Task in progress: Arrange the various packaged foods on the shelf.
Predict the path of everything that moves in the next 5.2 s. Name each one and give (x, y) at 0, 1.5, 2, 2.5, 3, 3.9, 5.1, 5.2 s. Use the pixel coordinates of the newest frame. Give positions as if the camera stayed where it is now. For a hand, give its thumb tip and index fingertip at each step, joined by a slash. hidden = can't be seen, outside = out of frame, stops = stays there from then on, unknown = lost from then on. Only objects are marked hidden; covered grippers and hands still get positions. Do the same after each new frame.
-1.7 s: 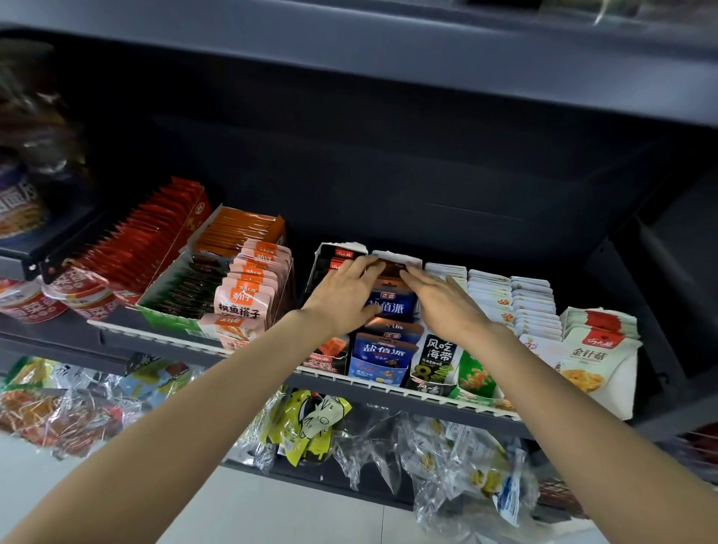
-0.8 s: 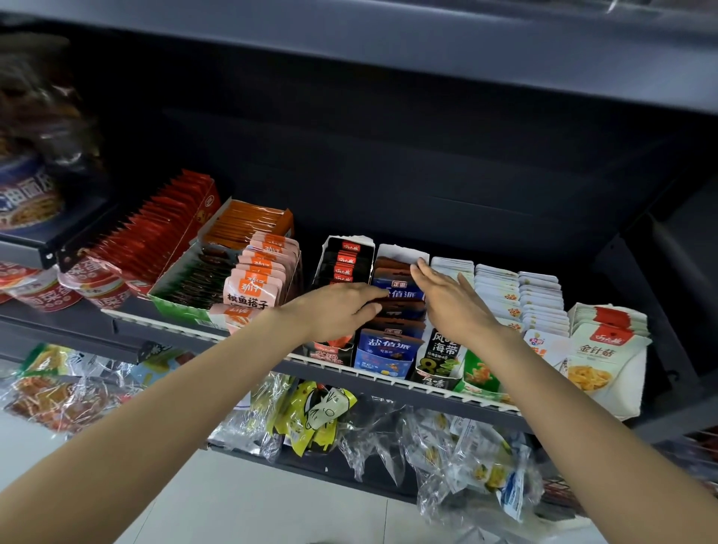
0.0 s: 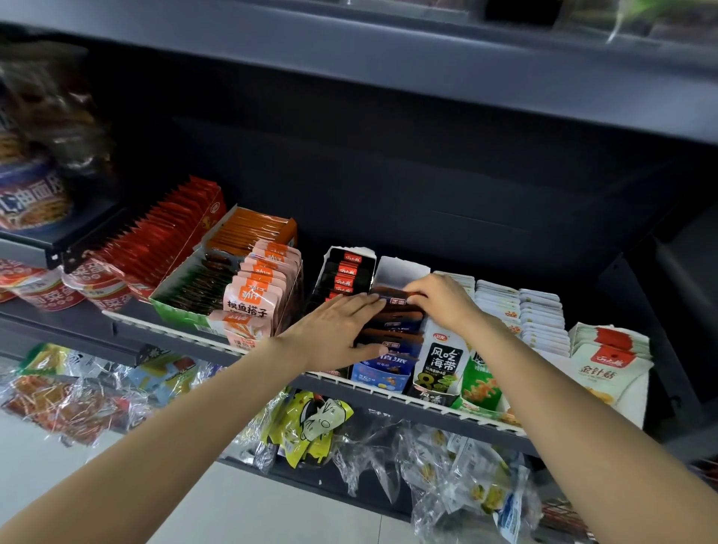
left hand: (387, 343)/(387, 290) (390, 335)/(394, 273) (381, 322)/(394, 282) (380, 320)/(391, 288) (374, 322)/(388, 281) (384, 319)/(388, 263) (376, 297)/(380, 276) (376, 300)/(379, 275)
right hand: (406, 299)/(400, 304) (433, 286)/(399, 273) (405, 297)/(397, 288) (398, 297)/(394, 287) (409, 296)/(401, 293) (423, 281)/(407, 273) (412, 278)/(405, 267) (407, 280)/(403, 268)

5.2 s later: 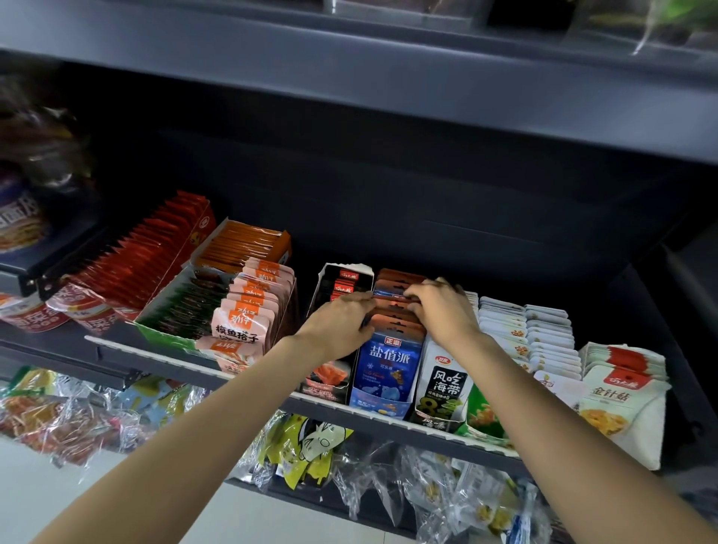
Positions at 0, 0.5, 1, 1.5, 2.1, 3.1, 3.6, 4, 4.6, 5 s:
blue snack packets with orange tops: (392, 335) (392, 335) (392, 339) (392, 338) (386, 351) stops
black and red snack packets: (339, 289) (339, 289) (339, 289) (339, 289) (327, 330) (326, 326) (322, 323) (319, 327) stops
left hand: (374, 322)/(377, 294) (376, 323)/(385, 295) (386, 308)/(394, 271) (368, 305)/(375, 286) (325, 354)/(337, 286) (316, 363)/(325, 291) (309, 354)/(321, 328) (301, 351)/(318, 329) (303, 345)/(316, 324) (301, 339)/(313, 321)
right hand: (407, 299)/(402, 285) (421, 304)/(415, 300) (420, 310)/(425, 280) (426, 310)/(419, 289) (366, 325)/(353, 282) (361, 301)/(359, 259) (353, 292)/(355, 266) (332, 327)/(340, 302) (344, 329)/(346, 318) (345, 328)/(344, 318)

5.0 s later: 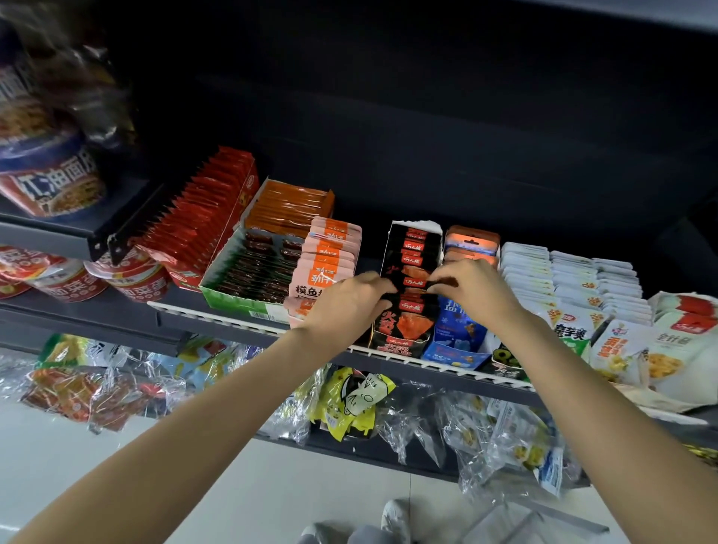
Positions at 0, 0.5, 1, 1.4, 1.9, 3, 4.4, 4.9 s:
left hand: (392, 295)/(397, 278) (399, 319)/(407, 257) (399, 314)/(404, 262) (392, 305)/(398, 260) (400, 283)/(386, 233) (419, 292)/(393, 241) (414, 264)/(403, 221) (417, 251)/(395, 233)
right hand: (427, 284)/(423, 275) (432, 282)/(421, 273) (421, 262)/(425, 243) (442, 261)/(433, 252) (436, 272)/(415, 265) (428, 262)/(422, 252) (434, 262)/(428, 227) (423, 265)/(419, 230)

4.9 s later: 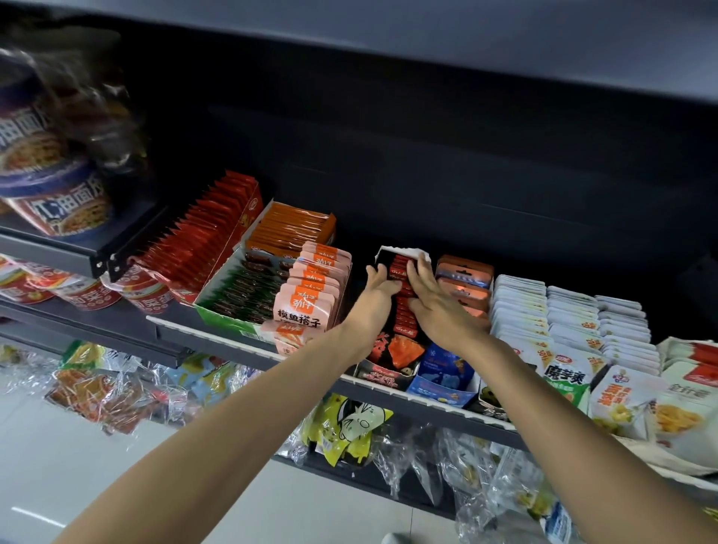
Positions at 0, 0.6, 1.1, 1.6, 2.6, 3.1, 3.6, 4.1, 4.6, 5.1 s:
left hand: (399, 282)/(382, 261) (396, 304)/(393, 265) (405, 297)/(401, 256) (434, 312)/(436, 266) (447, 326)/(452, 322) (443, 332)/(451, 320) (442, 316)/(453, 297) (466, 332)/(469, 251) (468, 295)/(469, 267) (461, 295)/(466, 290)
right hand: (408, 296)/(407, 259) (405, 297)/(415, 259) (407, 299)/(414, 262) (454, 316)/(469, 269) (480, 349)/(478, 325) (452, 382)/(454, 365) (432, 390)/(442, 363) (456, 369)/(457, 342) (468, 343)/(477, 324) (467, 347)/(484, 310)

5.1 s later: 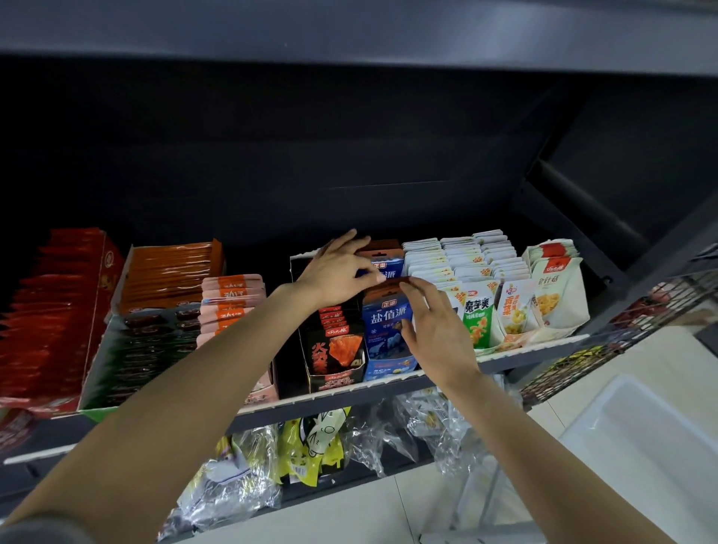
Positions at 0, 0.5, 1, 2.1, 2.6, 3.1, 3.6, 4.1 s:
blue snack packets with orange tops: (386, 307) (387, 307) (386, 305) (389, 308) (389, 304) (388, 302) (412, 306) (429, 319)
left hand: (381, 273)/(382, 268) (381, 278)/(389, 250) (368, 261)/(373, 244) (374, 266)/(371, 238) (363, 260)/(367, 239) (379, 303)/(370, 241) (375, 296)/(379, 239) (396, 286)/(391, 247)
right hand: (403, 317)/(405, 279) (404, 320)/(404, 276) (400, 306)/(399, 258) (382, 304)/(388, 248) (380, 296)/(389, 244) (386, 299)/(396, 237) (403, 292)/(406, 239) (420, 293)/(421, 249)

